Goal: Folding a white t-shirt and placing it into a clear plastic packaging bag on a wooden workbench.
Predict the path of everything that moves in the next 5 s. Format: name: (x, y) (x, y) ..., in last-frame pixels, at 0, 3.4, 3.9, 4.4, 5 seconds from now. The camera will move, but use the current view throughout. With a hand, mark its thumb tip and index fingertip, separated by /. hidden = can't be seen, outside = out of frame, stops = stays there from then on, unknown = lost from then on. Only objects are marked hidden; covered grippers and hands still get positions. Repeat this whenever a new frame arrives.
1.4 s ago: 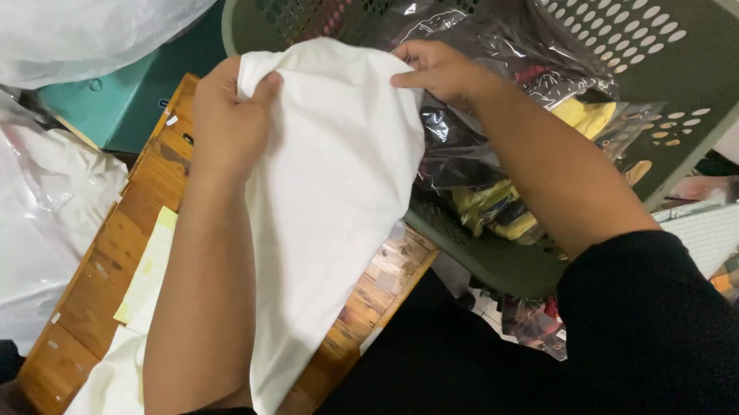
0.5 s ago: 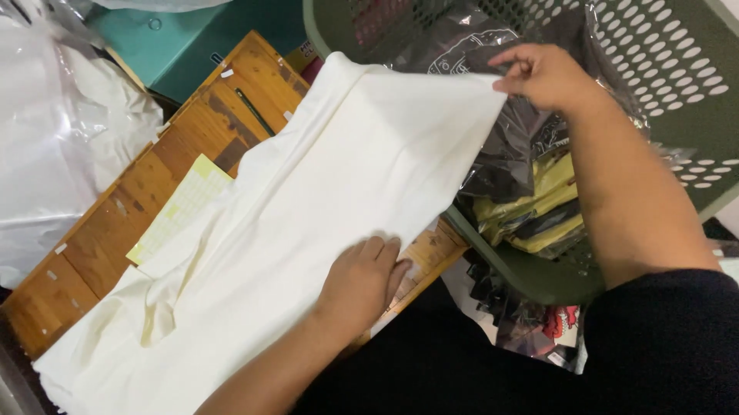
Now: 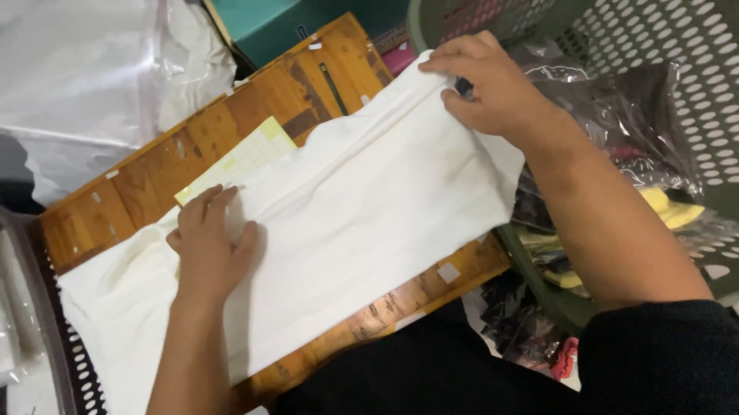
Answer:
white t-shirt: (306, 236) (274, 250) (290, 243) (292, 229) (306, 222)
right hand: (447, 88)/(426, 70) (570, 86)/(571, 80) (528, 158)/(522, 150) (520, 149)/(531, 150) (557, 113)/(571, 101)

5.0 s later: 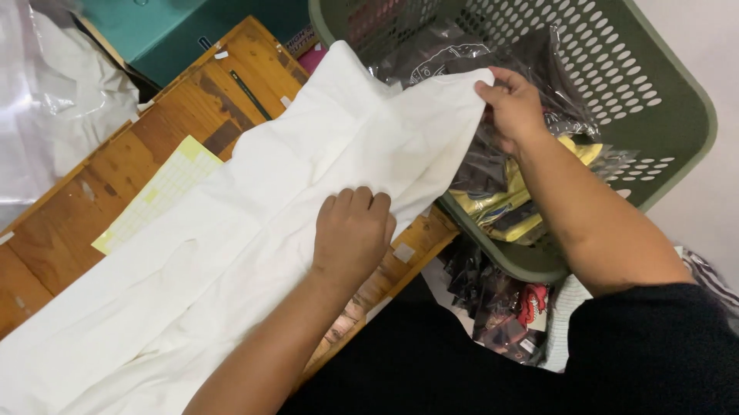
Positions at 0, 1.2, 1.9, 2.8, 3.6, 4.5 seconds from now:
white t-shirt: (260, 242) (237, 252) (213, 286) (182, 316) (148, 366) (136, 355)
left hand: (367, 217)/(374, 224) (352, 159)/(335, 159) (245, 324)/(231, 290) outside outside outside
right hand: (475, 87)/(484, 74) (411, 128)/(389, 110) (360, 183)/(338, 170) (201, 307)/(209, 290) outside (134, 344)/(141, 331)

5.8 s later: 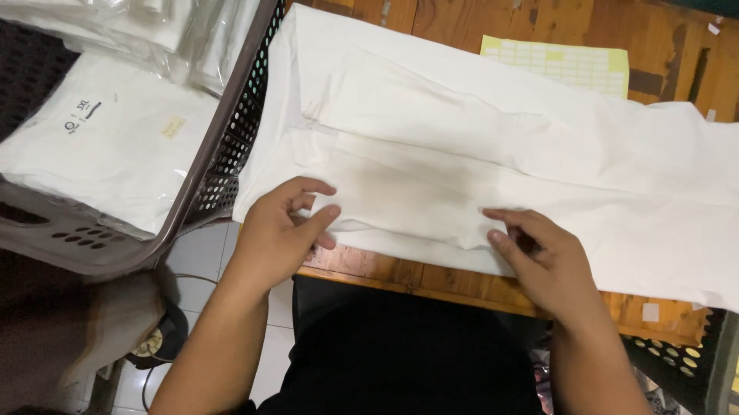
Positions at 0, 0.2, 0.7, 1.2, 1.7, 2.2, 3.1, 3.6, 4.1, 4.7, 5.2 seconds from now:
white t-shirt: (508, 167) (519, 174) (512, 171) (493, 170) (497, 174) (461, 173) (464, 167) (452, 154) (454, 145) (476, 149) (471, 138)
left hand: (333, 210)/(333, 197) (337, 179)/(336, 170) (319, 205)/(310, 188) (319, 189)/(306, 152) (308, 167)/(316, 168) (377, 214)/(373, 161) (384, 232)/(366, 163) (366, 213)/(336, 157) (372, 220)/(349, 161) (395, 137)/(367, 93) (376, 107)/(349, 62)
right hand: (488, 235)/(484, 213) (492, 214)/(492, 193) (484, 219)/(480, 198) (465, 212)/(469, 177) (356, 272)/(350, 211) (416, 220)/(407, 168) (384, 242)/(369, 181) (341, 138)/(339, 98) (372, 132)/(364, 109) (412, 105)/(406, 86) (397, 116)/(381, 95)

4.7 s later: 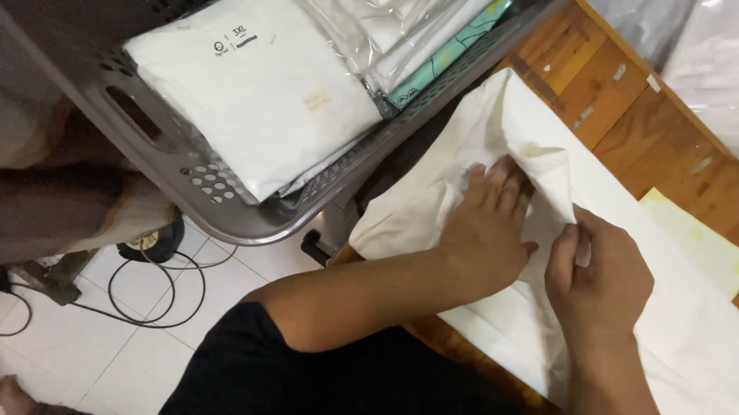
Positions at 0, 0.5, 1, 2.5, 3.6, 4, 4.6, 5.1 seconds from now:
white t-shirt: (624, 311) (631, 305) (629, 292) (640, 311) (635, 324) (628, 321) stops
left hand: (540, 243)/(530, 183) (538, 207)/(532, 146) (538, 184)/(528, 106) (499, 215)/(486, 167) (545, 182)/(529, 112) (496, 145)/(500, 123) (505, 104)/(517, 68) (572, 237)/(578, 195)
right hand: (580, 232)/(581, 209) (564, 237)/(564, 213) (540, 250)/(539, 238) (609, 301)/(616, 273) (585, 321)/(594, 286) (664, 271)/(679, 249) (685, 253)/(676, 255) (574, 283)/(600, 242)

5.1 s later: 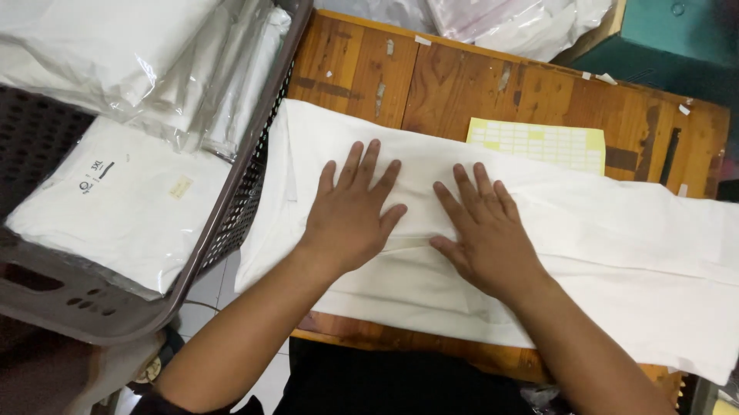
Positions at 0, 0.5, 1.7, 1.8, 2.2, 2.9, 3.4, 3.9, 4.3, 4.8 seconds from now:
white t-shirt: (485, 236) (500, 251) (562, 263) (567, 266) (591, 225) outside (708, 312) (571, 256) (553, 259) (566, 268)
left hand: (397, 195)/(393, 158) (390, 157)/(373, 114) outside outside outside/(732, 241) outside outside (664, 186)/(667, 179) (641, 219)/(645, 203) (649, 243)/(630, 209)
right hand: (436, 230)/(443, 184) (498, 202)/(514, 164) (691, 305)/(663, 314) (691, 306)/(679, 309) (704, 308)/(693, 297) outside outside (656, 338)/(661, 310) (612, 319)/(634, 298) (707, 347)/(704, 315)

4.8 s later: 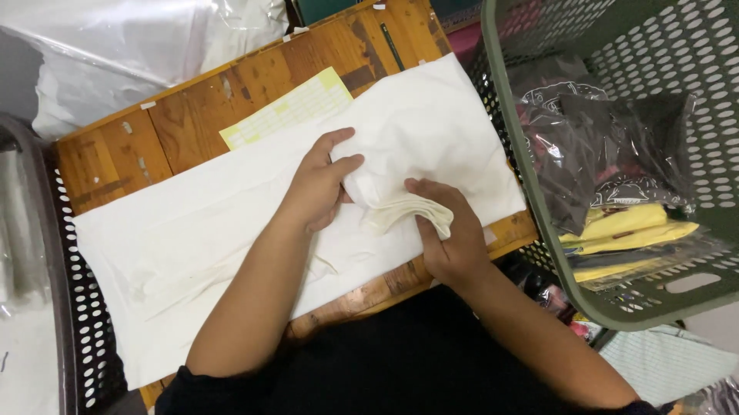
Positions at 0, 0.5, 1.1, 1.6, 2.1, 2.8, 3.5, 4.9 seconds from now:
white t-shirt: (294, 219) (288, 228) (292, 226) (294, 226) (294, 224) (288, 226) (309, 219) (167, 281)
left hand: (358, 154)/(352, 132) (348, 168)/(351, 152) (350, 194)/(345, 163) (338, 175)/(329, 124) (351, 183)/(355, 151) (351, 215)/(329, 175) (369, 236)/(351, 170) (246, 322)/(258, 268)
right hand: (425, 210)/(414, 184) (393, 290)/(384, 210) (396, 257)/(368, 208) (372, 289)/(361, 230) (399, 230)/(395, 197) (457, 120)/(445, 107) (357, 130)/(328, 60) (139, 241)/(84, 193)

